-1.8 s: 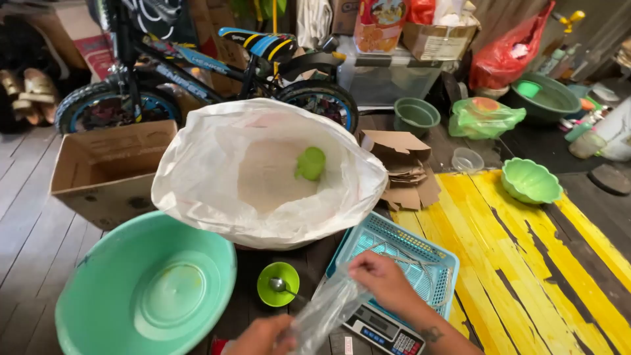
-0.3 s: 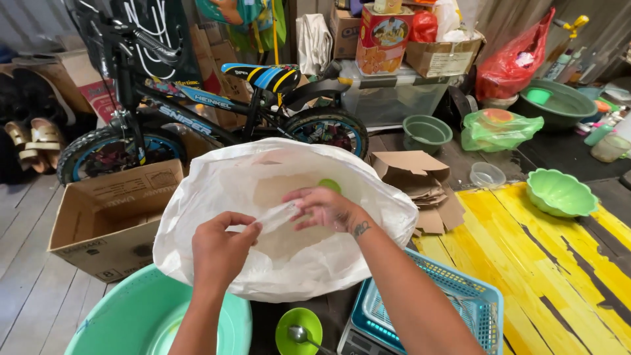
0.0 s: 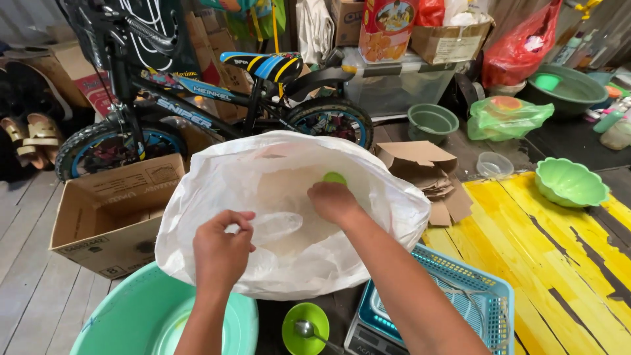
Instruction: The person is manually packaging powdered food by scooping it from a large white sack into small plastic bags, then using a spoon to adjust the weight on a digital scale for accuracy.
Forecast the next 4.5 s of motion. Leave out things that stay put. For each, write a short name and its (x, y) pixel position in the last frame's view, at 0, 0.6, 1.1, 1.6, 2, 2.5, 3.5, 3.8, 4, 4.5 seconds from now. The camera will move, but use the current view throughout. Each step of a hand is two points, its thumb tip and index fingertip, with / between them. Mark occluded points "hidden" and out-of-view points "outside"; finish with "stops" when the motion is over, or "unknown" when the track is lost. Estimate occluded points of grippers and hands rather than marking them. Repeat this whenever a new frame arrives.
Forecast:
small clear plastic bag: (274, 227) (279, 191) (285, 209) (278, 202) (292, 205) (304, 209) (308, 211) (309, 216) (308, 217) (301, 227)
green plastic mug: (334, 180) (325, 197) (341, 184) (332, 191) (322, 215) (349, 186) (333, 173) (333, 170) (330, 170) (324, 167)
left hand: (244, 232)/(248, 233) (264, 192)/(258, 161) (266, 211)/(269, 188) (255, 204)/(260, 179) (269, 198)/(280, 182) (289, 216)/(293, 202) (307, 201)/(296, 186) (295, 210)/(293, 190) (293, 212)/(291, 192) (298, 209)/(291, 188)
right hand: (322, 201)/(316, 200) (332, 190)/(322, 189) (328, 204)/(323, 201) (328, 205)/(342, 198) (322, 212)/(326, 213) (356, 182)/(356, 192) (326, 181)/(336, 179) (323, 186)/(331, 182) (320, 187)/(327, 182) (314, 191)/(321, 184)

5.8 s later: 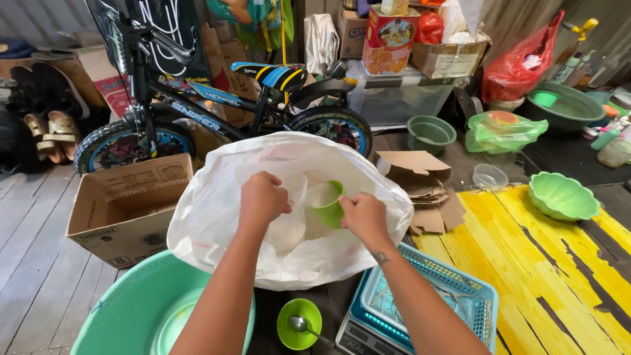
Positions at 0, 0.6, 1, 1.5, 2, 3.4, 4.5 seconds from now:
green plastic mug: (328, 203) (318, 169) (316, 157) (312, 153) (311, 155) (331, 215) (331, 215)
left hand: (278, 194)/(277, 186) (290, 198)/(290, 196) (289, 198)/(288, 195) (287, 195)/(284, 190) (290, 196)/(288, 192) (270, 178)/(266, 179) (250, 152)/(238, 128)
right hand: (338, 202)/(343, 216) (327, 168)/(338, 171) (313, 169)/(321, 166) (306, 172)/(314, 165) (305, 178)/(313, 174) (313, 195)/(321, 196) (291, 175)/(306, 178)

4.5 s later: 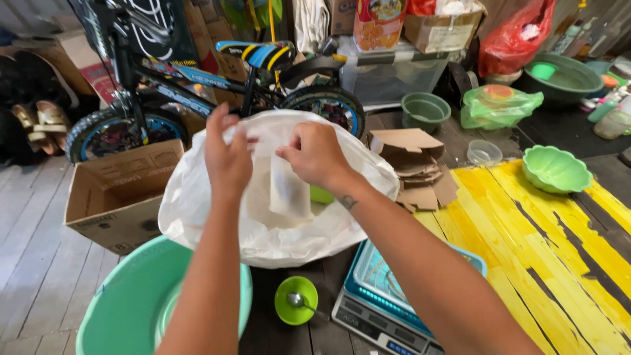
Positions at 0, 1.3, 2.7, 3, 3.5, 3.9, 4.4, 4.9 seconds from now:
small clear plastic bag: (289, 187) (328, 167) (413, 206) (419, 243) (410, 254) (418, 255) (436, 259) (440, 258)
left hand: (239, 130)/(225, 107) (266, 206)/(274, 188) (249, 227)/(247, 224) (214, 265)/(205, 250) (218, 269)/(209, 252) (199, 274)/(190, 258) (189, 281)/(177, 263) (196, 280)/(186, 262)
right hand: (280, 152)/(295, 155) (326, 76)/(347, 89) (484, 233)/(494, 241) (478, 257)/(487, 267) (477, 258)/(484, 268) (466, 261)/(474, 271) (498, 255)/(502, 259) (496, 252)/(511, 258)

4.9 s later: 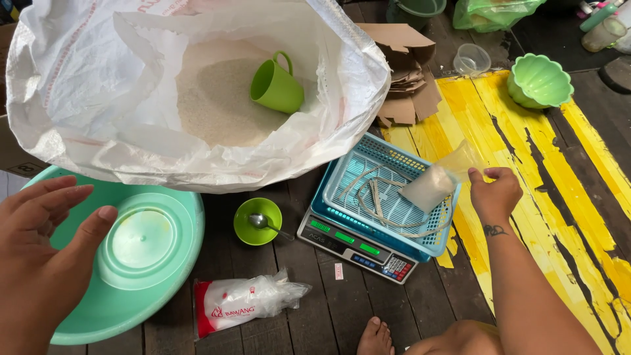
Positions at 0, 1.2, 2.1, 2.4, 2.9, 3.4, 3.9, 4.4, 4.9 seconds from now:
metal spoon: (267, 225) (267, 225) (265, 227) (250, 209) (271, 112) (243, 105) (252, 100) (255, 85) (305, 89)
left hand: (108, 211)/(89, 187) (121, 205)/(105, 186) (107, 215)/(87, 193) (106, 218)/(89, 197) (123, 210)/(110, 191) (135, 210)/(125, 191) (137, 210)/(125, 190) (140, 207)/(127, 186) (140, 207)/(130, 186)
right hand: (472, 168)/(485, 174) (327, 225)/(330, 211) (278, 243)/(283, 248) (278, 220)/(280, 224) (351, 109)/(342, 104) (283, 97)/(272, 109) (302, 97)/(292, 100) (321, 97)/(307, 87) (384, 95)/(379, 91)

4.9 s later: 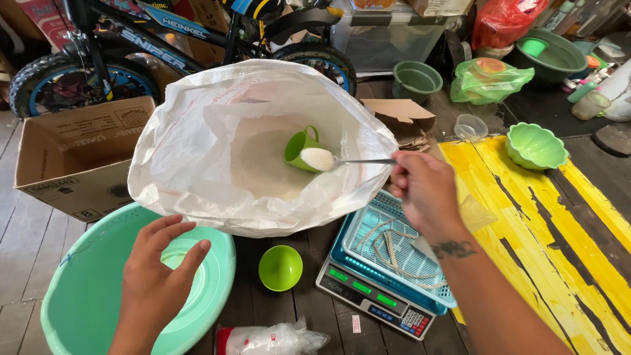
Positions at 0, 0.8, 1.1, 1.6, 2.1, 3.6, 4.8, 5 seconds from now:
metal spoon: (343, 161) (527, 205) (526, 212) (509, 218) (494, 220) (292, 170) (316, 157) (335, 157)
left hand: (204, 245)/(196, 228) (199, 249)/(187, 230) (196, 248)/(184, 231) (193, 247)/(181, 230) (192, 248)/(180, 231) (200, 247)/(191, 228) stops
right hand: (396, 162)/(392, 159) (578, 223)/(577, 220) (568, 228)/(569, 227) (549, 230)/(547, 229) (519, 216)/(516, 219) (318, 164)/(309, 172) (359, 163)/(350, 155) (382, 158)/(376, 153)

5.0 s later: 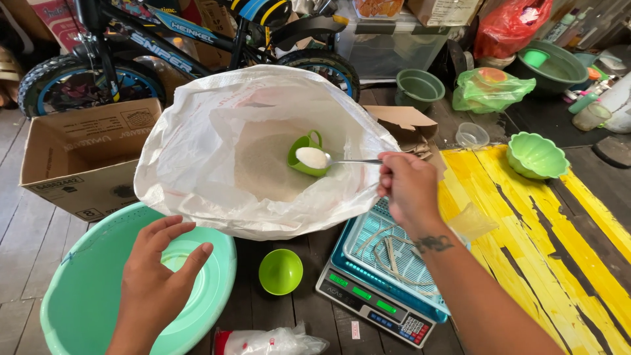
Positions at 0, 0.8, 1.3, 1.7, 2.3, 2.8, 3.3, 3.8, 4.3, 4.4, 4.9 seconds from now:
metal spoon: (337, 161) (522, 215) (513, 224) (504, 228) (539, 175) (364, 159) (293, 175) (300, 164) (322, 161) (327, 162) (404, 189)
left hand: (206, 248)/(196, 228) (202, 247)/(191, 227) (200, 248)/(186, 229) (198, 249)/(183, 229) (198, 249)/(184, 230) (199, 250)/(185, 229) (204, 248)/(191, 227) stops
right hand: (383, 163)/(378, 158) (573, 237)/(570, 229) (551, 238)/(549, 236) (542, 231)/(539, 231) (606, 193)/(586, 194) (409, 164)/(400, 159) (306, 167)/(295, 180) (335, 169)/(330, 162) (362, 165)/(354, 160) (368, 166)/(361, 161) (456, 193)/(448, 191)

